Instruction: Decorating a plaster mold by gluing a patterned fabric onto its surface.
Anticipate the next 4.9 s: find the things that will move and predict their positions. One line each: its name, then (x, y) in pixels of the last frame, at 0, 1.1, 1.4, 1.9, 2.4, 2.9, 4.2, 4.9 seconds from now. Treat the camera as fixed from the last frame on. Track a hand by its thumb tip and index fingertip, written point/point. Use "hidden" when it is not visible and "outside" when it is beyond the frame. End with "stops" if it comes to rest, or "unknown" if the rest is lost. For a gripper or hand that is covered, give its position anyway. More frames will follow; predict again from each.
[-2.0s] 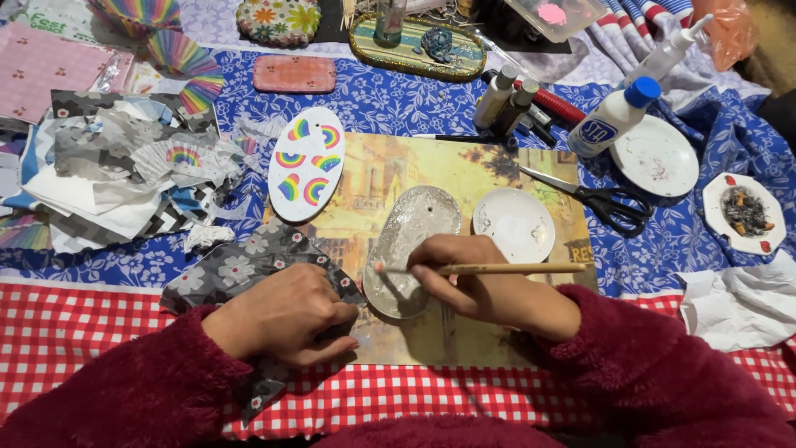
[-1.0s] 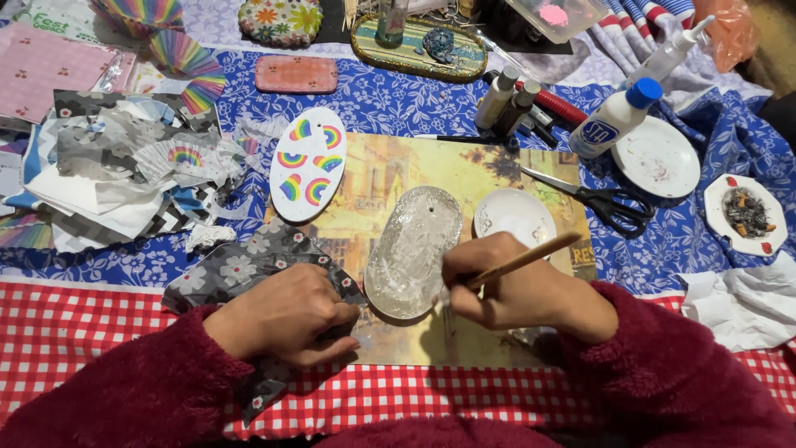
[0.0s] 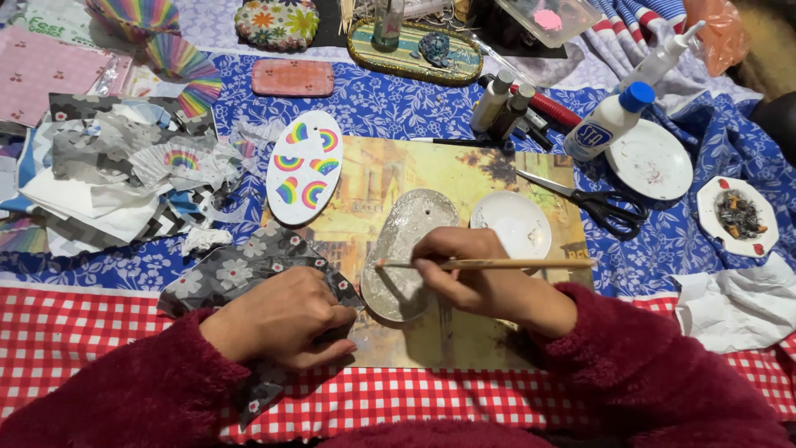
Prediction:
wooden-handled paintbrush: (483, 264) (484, 245) (494, 253) (492, 256) (483, 259) (466, 252) (506, 227) (602, 235)
small white glue dish: (510, 230) (510, 230) (510, 230) (510, 230) (510, 230) (510, 230) (506, 229) (540, 214)
right hand: (426, 268)/(430, 271) (440, 261)/(452, 273) (448, 269)/(460, 273) (443, 276)/(459, 279) (434, 268)/(444, 279) (418, 267)/(421, 270) (482, 274)/(488, 180) (611, 240)/(592, 208)

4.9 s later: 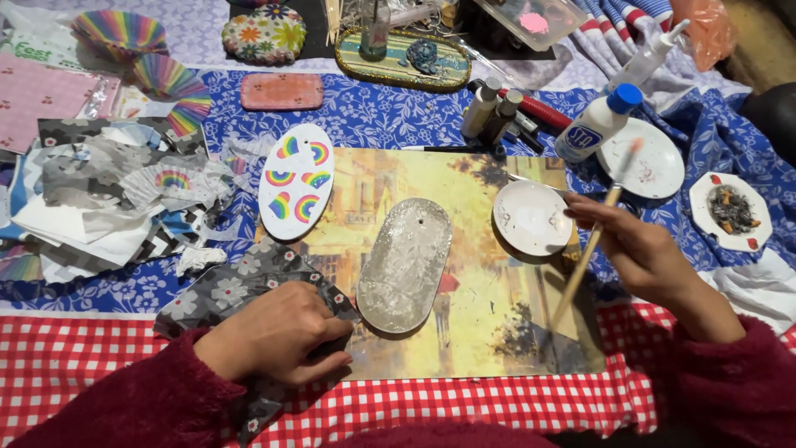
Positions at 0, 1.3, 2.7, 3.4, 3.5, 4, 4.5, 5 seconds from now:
dark gray floral fabric square: (254, 304) (274, 334) (423, 298) (405, 292) (406, 297) (413, 248) (410, 276) (403, 270)
left hand: (344, 359)/(324, 342) (302, 299)/(315, 268) (347, 284)/(358, 249) (356, 303)/(339, 260) (356, 306)/(342, 265) (362, 291)/(366, 260) (381, 341)/(360, 291) (380, 334)/(340, 305)
right hand: (603, 240)/(583, 210) (594, 239)/(585, 207) (457, 241)/(439, 235) (447, 242)/(457, 240) (452, 248)/(459, 244) (477, 201)/(467, 194) (449, 220)/(455, 213) (435, 215)/(446, 209)

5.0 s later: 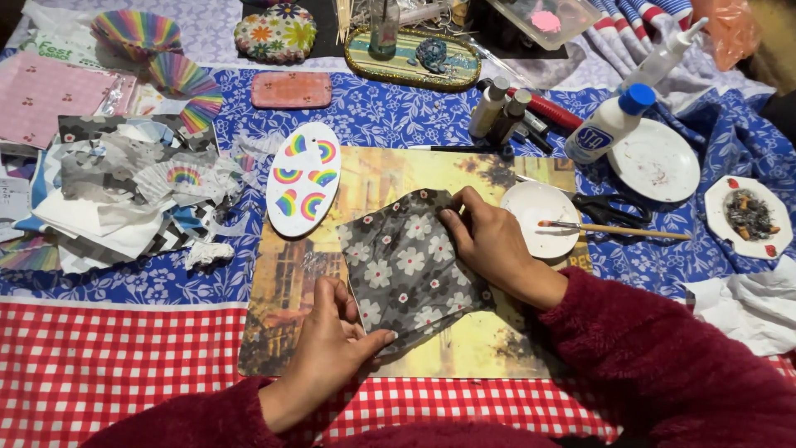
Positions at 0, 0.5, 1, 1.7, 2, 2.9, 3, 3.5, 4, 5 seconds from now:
left hand: (387, 332)/(348, 302) (391, 330)/(349, 303) (421, 382)/(414, 307) (427, 396)/(413, 298) (427, 396)/(413, 297) (428, 397)/(412, 299) (429, 396)/(413, 299) (429, 396)/(415, 298) (428, 395)/(415, 298) (379, 293)/(370, 233)
right hand: (445, 214)/(456, 208) (446, 211)/(458, 206) (436, 318)/(422, 268) (452, 309)/(425, 233) (447, 292)/(420, 220) (422, 301)/(392, 228) (422, 288)/(393, 219) (445, 263)/(439, 196) (457, 319)/(448, 233) (477, 410)/(417, 309)

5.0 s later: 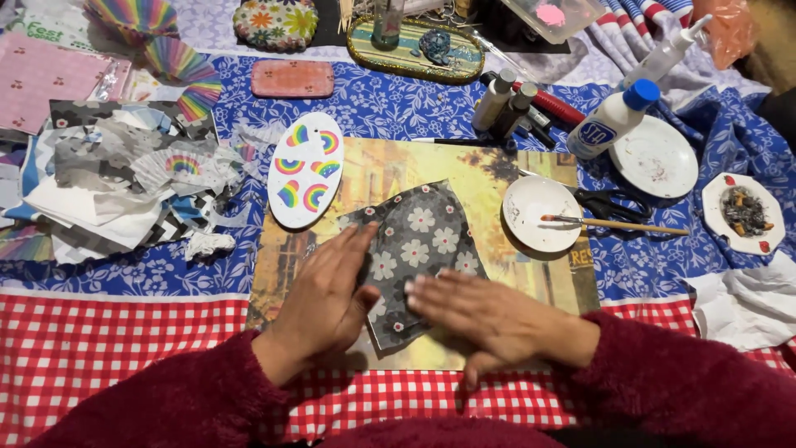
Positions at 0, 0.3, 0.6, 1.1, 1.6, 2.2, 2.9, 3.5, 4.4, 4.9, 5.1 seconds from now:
left hand: (378, 285)/(369, 224) (367, 269)/(361, 229) (356, 251)/(335, 226) (357, 272)/(337, 238) (349, 269)/(338, 243) (348, 269)/(334, 243) (425, 328)/(387, 246) (429, 332)/(391, 246) (422, 284)/(387, 212) (408, 332)/(400, 248) (385, 369)/(390, 276)
right hand: (474, 400)/(414, 302) (448, 375)/(404, 279) (429, 384)/(390, 284) (407, 364)/(384, 267) (398, 345)/(375, 255) (406, 390)/(368, 282) (412, 274)/(414, 205) (423, 271)/(420, 200) (446, 278)/(453, 207) (445, 333)/(437, 243) (447, 341)/(432, 249)

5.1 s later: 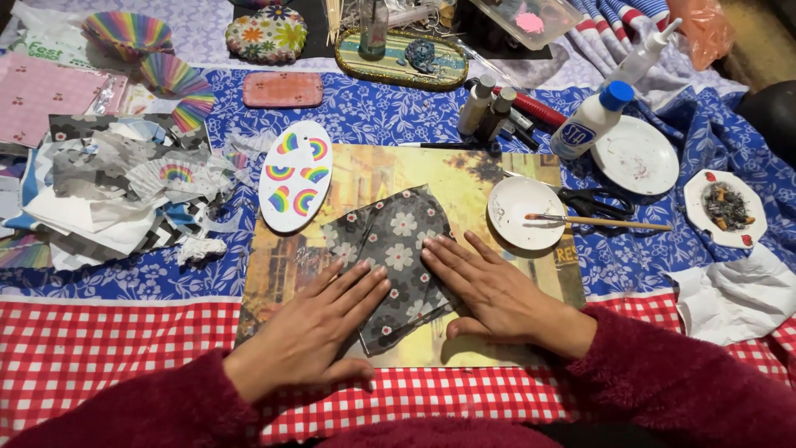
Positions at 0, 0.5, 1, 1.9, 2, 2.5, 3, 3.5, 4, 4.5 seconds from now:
left hand: (379, 370)/(383, 278) (367, 358)/(370, 314) (359, 358)/(365, 317) (355, 372)/(366, 323) (356, 371)/(366, 319) (357, 373)/(369, 319) (373, 380)/(395, 312) (413, 375)/(421, 282) (454, 323)/(442, 238) (454, 273)/(428, 201)
right hand: (442, 341)/(426, 250) (432, 381)/(403, 280) (449, 419)/(397, 334) (431, 428)/(379, 333) (430, 429)/(378, 333) (458, 421)/(407, 332) (471, 403)/(426, 311) (501, 302)/(470, 255) (520, 288)/(483, 252) (521, 290)/(482, 251)

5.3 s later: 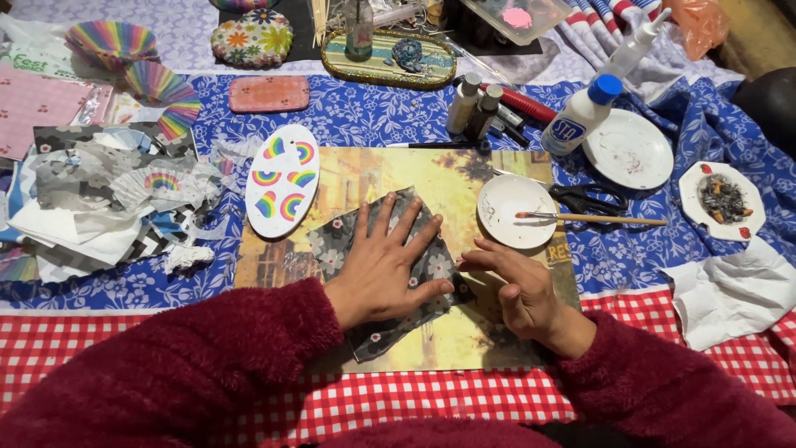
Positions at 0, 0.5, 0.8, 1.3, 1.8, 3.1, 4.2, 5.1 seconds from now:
dark gray floral fabric square: (384, 265) (385, 265) (387, 264) (386, 265) (384, 264) (382, 266) (387, 266) (405, 292)
left hand: (448, 284)/(435, 215) (442, 300)/(437, 231) (444, 299)/(437, 229) (427, 348)/(422, 267) (420, 382)/(415, 291) (300, 259)/(297, 255) (344, 243)/(344, 256) (321, 241)/(329, 254)
right hand: (506, 292)/(469, 252) (508, 289)/(469, 252) (507, 286)/(470, 251) (506, 284)/(469, 250) (505, 285)/(469, 251) (478, 255)/(460, 255) (403, 222)/(423, 217) (474, 300)/(475, 321)

